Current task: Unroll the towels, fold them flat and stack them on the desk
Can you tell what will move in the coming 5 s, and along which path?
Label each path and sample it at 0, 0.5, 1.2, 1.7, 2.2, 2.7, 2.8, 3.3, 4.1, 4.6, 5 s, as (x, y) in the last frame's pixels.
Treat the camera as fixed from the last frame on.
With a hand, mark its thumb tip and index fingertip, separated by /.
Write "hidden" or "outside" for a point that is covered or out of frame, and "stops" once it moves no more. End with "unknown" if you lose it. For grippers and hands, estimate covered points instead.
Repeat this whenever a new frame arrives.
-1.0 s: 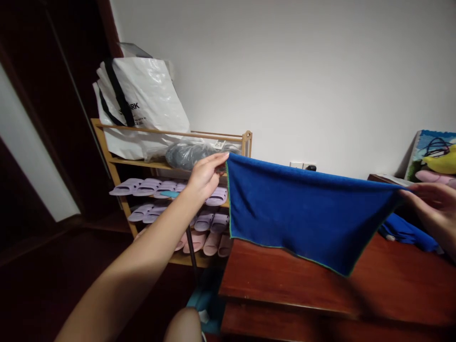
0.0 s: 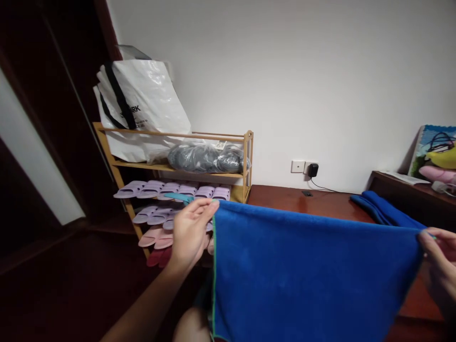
blue towel with green trim: (310, 276) (298, 272) (296, 239) (296, 239) (296, 239) (296, 239) (296, 239) (296, 239) (296, 239) (296, 239) (302, 251)
left hand: (220, 204)/(214, 204) (249, 201)/(247, 201) (285, 231)/(285, 220) (262, 227)/(257, 215) (275, 250)/(274, 232) (263, 275)/(267, 247) (263, 275)/(267, 246) (264, 284)/(269, 254) (269, 228)/(264, 216) (267, 255)/(264, 233) (269, 267)/(267, 243)
right hand: (420, 238)/(424, 234) (340, 217)/(343, 224) (288, 233)/(288, 222) (318, 237)/(319, 225) (312, 248)/(311, 231) (328, 281)/(326, 255) (329, 281)/(326, 255) (339, 292)/(332, 264) (306, 239)/(307, 226) (328, 276)/(326, 252) (335, 285)/(331, 258)

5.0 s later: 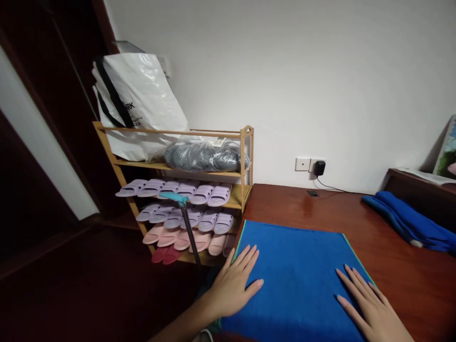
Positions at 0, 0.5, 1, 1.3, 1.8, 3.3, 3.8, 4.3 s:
blue towel with green trim: (295, 277) (302, 285) (302, 260) (297, 239) (287, 209) (285, 203) stops
left hand: (262, 281)/(262, 252) (269, 297)/(270, 262) (275, 271)/(272, 245) (274, 254)/(272, 234) (271, 218)/(269, 207) unknown
right hand: (340, 304)/(336, 272) (335, 302)/(334, 270) (323, 275)/(325, 251) (314, 257)/(316, 238) (300, 221)/(303, 212) (317, 214)/(317, 206) unknown

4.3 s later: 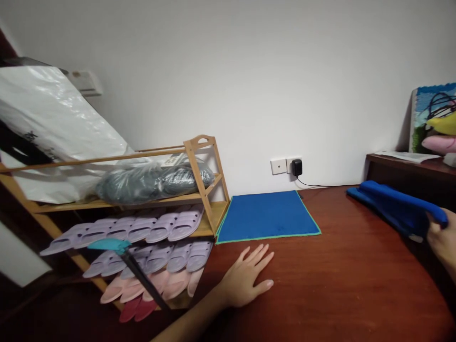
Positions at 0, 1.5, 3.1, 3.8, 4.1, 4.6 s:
royal blue towel with white tag: (405, 200) (338, 329) outside (310, 338) (318, 325) (326, 314)
left hand: (272, 288)/(276, 256) outside (211, 323)/(224, 304) outside/(232, 330) (222, 331)/(228, 289) (227, 296)/(228, 268)
right hand: (425, 213)/(433, 206) outside outside outside/(395, 305) (387, 287)/(379, 254) (381, 273)/(372, 251)

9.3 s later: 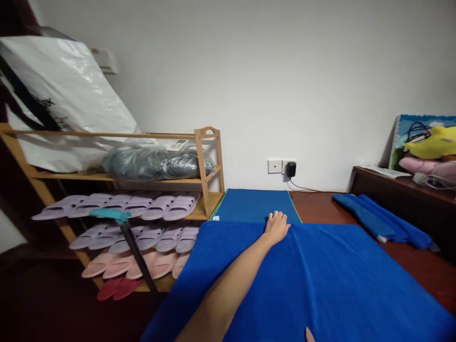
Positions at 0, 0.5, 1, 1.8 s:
royal blue towel with white tag: (303, 285) (302, 283) (308, 311) (267, 265)
left hand: (289, 226)/(288, 224) (289, 204)/(288, 201) (243, 197)/(249, 185) (195, 163)/(194, 169)

